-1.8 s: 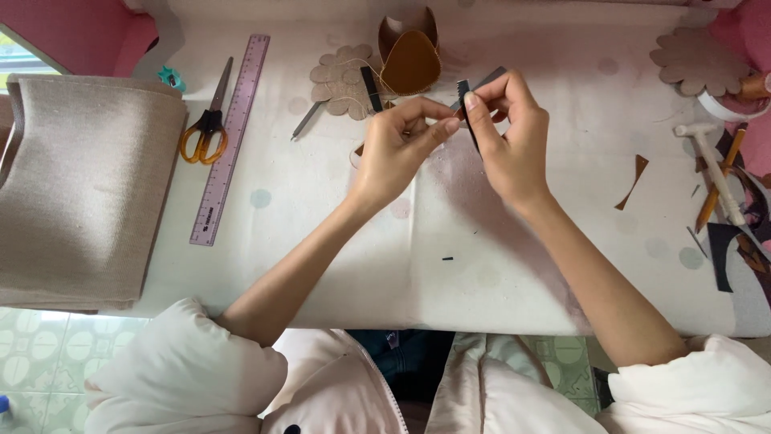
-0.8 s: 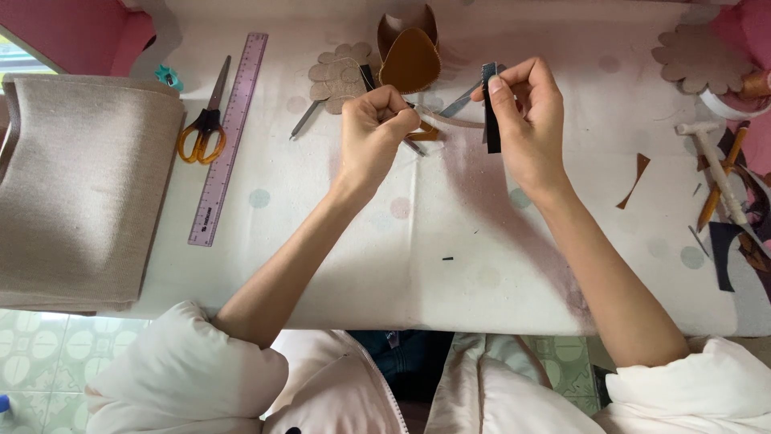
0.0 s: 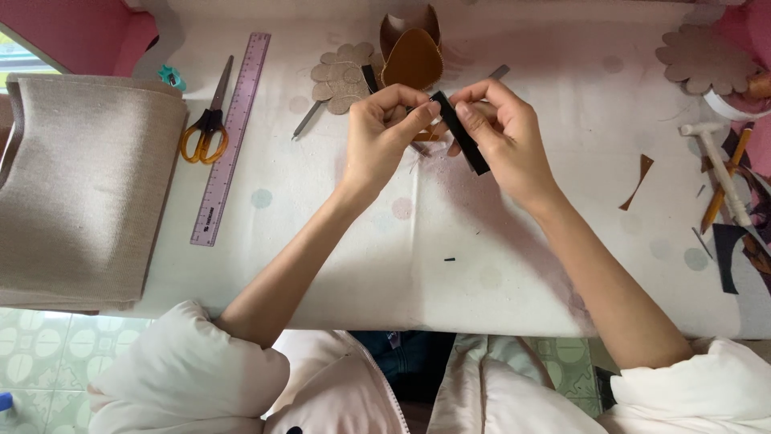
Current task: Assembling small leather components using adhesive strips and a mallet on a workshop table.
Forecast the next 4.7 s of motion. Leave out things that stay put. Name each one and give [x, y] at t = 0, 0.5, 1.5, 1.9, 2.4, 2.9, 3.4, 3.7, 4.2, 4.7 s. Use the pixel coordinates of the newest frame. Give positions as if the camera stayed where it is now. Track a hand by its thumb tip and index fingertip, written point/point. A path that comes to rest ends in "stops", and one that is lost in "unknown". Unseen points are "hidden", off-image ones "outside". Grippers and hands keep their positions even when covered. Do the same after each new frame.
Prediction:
black leather strip: [461, 133] [457, 131] [469, 128] [470, 131] [473, 132] [473, 134] [476, 141] [475, 138] [475, 134] [485, 131]
needle with beige thread: [431, 104] [401, 84] [433, 91] [434, 88] [435, 86] [433, 87] [444, 68] [444, 66] [452, 60] [461, 67]
left hand: [437, 104]/[433, 115] [389, 95]/[411, 64] [439, 108]/[445, 113] [438, 109]/[445, 117] [440, 111]/[448, 116] [435, 114]/[445, 118] [447, 114]/[460, 106] [446, 113]/[461, 105] [443, 113]/[457, 109] [455, 123]/[459, 116]
right hand: [458, 105]/[451, 109] [452, 113]/[457, 118] [470, 101]/[468, 108] [473, 101]/[471, 111] [471, 103]/[468, 118] [468, 109]/[465, 121] [471, 111]/[457, 123] [473, 109]/[454, 119] [469, 106]/[456, 120] [480, 113]/[465, 119]

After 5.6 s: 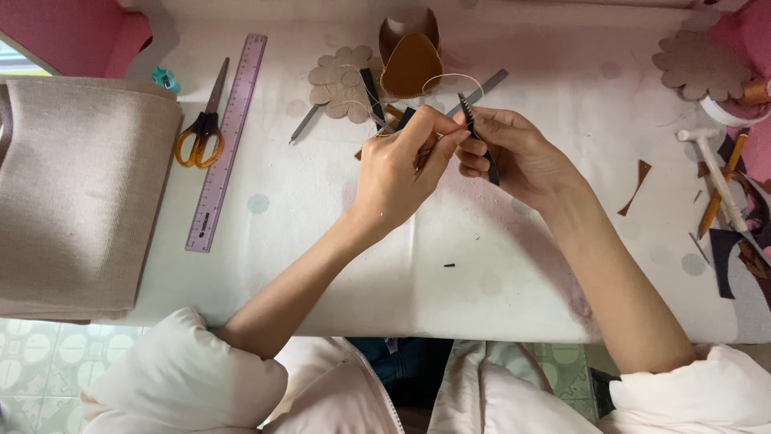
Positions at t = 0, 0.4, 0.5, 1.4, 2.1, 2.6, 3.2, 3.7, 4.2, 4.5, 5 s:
black leather strip: [479, 140] [482, 137] [482, 137] [477, 135] [470, 139] [510, 103] [469, 129] [547, 80] [661, 49] [520, 90] [516, 97]
needle with beige thread: [451, 77] [453, 66] [451, 69] [434, 72] [427, 73] [433, 96] [442, 125] [467, 103] [493, 72] [450, 101] [450, 103]
left hand: [458, 135]/[456, 135] [455, 129]/[448, 131] [455, 132]/[449, 132] [454, 125]/[452, 123] [444, 119]/[449, 135] [428, 105]/[444, 145] [434, 118]/[443, 136] [446, 121]/[431, 141] [352, 76]/[346, 92] [437, 113]/[435, 108] [437, 116]/[436, 122]
right hand: [473, 114]/[458, 130] [466, 112]/[464, 126] [466, 112]/[467, 124] [465, 108]/[462, 119] [460, 114]/[458, 118] [501, 82]/[507, 98] [456, 118]/[456, 130] [535, 60]/[535, 73] [665, 28]/[658, 39] [509, 72]/[506, 84] [504, 76]/[500, 89]

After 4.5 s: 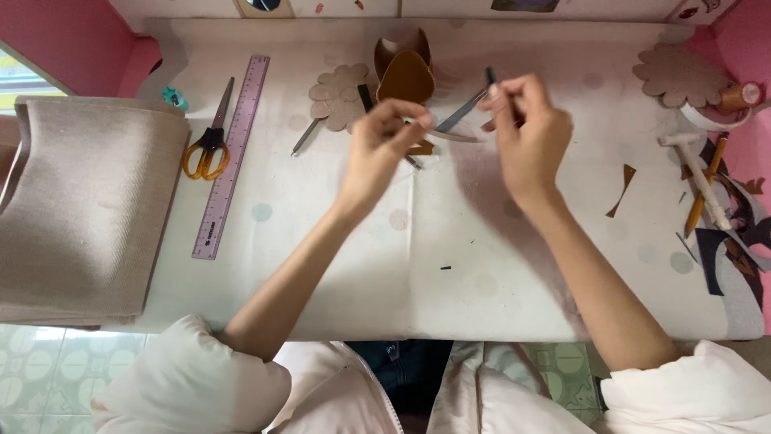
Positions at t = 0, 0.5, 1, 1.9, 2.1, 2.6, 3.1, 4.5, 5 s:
black leather strip: [507, 100] [504, 106] [618, 60] [470, 128] [485, 117] [535, 97] [555, 89] [459, 144] [446, 136]
needle with beige thread: [443, 111] [443, 113] [449, 66] [382, 97] [385, 93] [404, 101] [390, 98] [382, 95] [378, 94]
left hand: [431, 123]/[430, 118] [431, 126]/[431, 131] [319, 92]/[323, 91] [429, 124]/[428, 128] [415, 121]/[413, 130] [378, 118]/[373, 123] [350, 104]/[337, 119] [435, 122]/[437, 118] [432, 111]/[435, 115]
right hand: [496, 84]/[494, 95] [492, 87]/[489, 99] [618, 42]/[614, 51] [464, 107]/[465, 121] [475, 99]/[474, 108] [537, 67]/[531, 76] [562, 57]/[556, 66] [446, 126]/[449, 112] [438, 133]/[432, 136]

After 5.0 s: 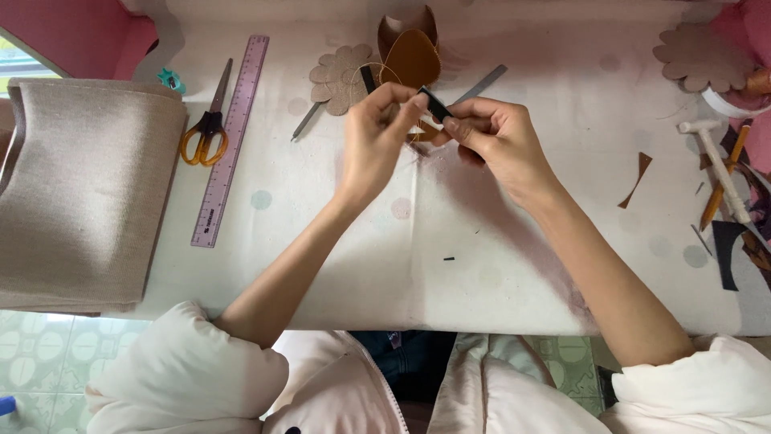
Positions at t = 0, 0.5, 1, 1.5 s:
needle with beige thread: [379, 77] [374, 82] [372, 85] [412, 113]
left hand: [437, 95]/[440, 100] [436, 116]/[434, 89] [428, 107]/[431, 90] [417, 91]/[415, 105]
right hand: [442, 119]/[436, 122] [457, 112]/[451, 123] [462, 110]/[451, 121] [439, 127]/[437, 129]

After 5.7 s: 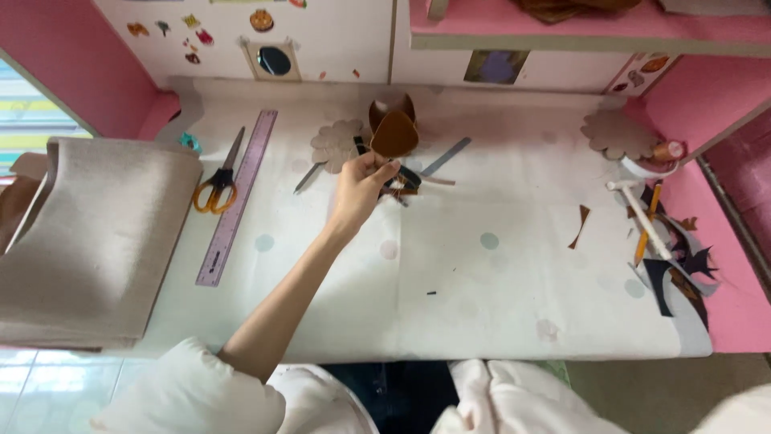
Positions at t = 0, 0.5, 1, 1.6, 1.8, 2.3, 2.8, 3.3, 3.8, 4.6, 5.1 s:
black leather strip: [406, 174] [402, 172] [409, 166] [429, 176] [429, 172] [434, 178] [451, 170] [442, 180] [458, 190] stops
needle with beige thread: [388, 169] [384, 167] [393, 163] [396, 160] [399, 161] [403, 165] [367, 162] [366, 164] [365, 163] [366, 164] [379, 161]
left hand: [395, 164]/[394, 177] [395, 167]/[392, 177] [404, 164]/[400, 172] [425, 159]/[422, 168] [419, 155]/[415, 166] [418, 164]/[421, 165] [414, 165]/[421, 159] [428, 176]/[430, 168] [433, 175]/[434, 168] [433, 179]/[436, 175] [431, 178]/[434, 178]

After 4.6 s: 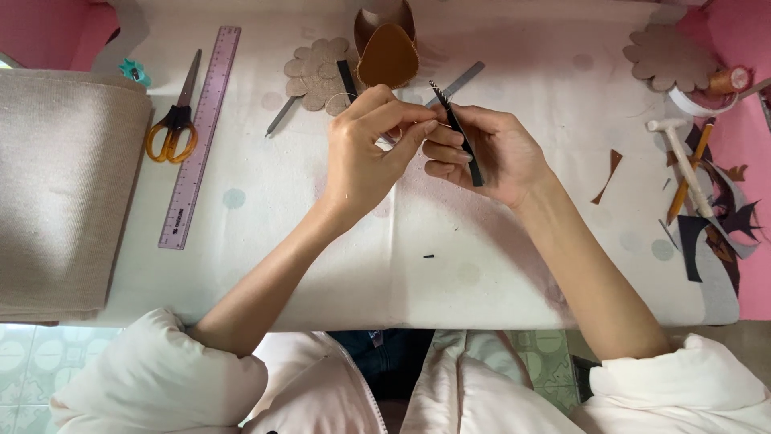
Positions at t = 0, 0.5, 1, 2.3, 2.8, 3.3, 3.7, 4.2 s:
black leather strip: [463, 135] [460, 133] [444, 123] [459, 131] [435, 220] [430, 225] [434, 228] [435, 229]
needle with beige thread: [345, 99] [361, 94] [405, 112] [342, 104] [318, 138] stops
left hand: [431, 120]/[435, 114] [428, 118]/[433, 118] [419, 110]/[428, 107] [264, 73]/[279, 60] [406, 216]/[408, 217] [390, 226]/[376, 229] [393, 230]/[401, 223] [408, 233]/[412, 225]
right hand: [452, 107]/[431, 115] [445, 94]/[436, 118] [445, 96]/[450, 110] [476, 119]/[476, 137] [436, 218]/[441, 238] [458, 243]/[453, 238] [485, 235]/[476, 228] [465, 246]/[464, 226]

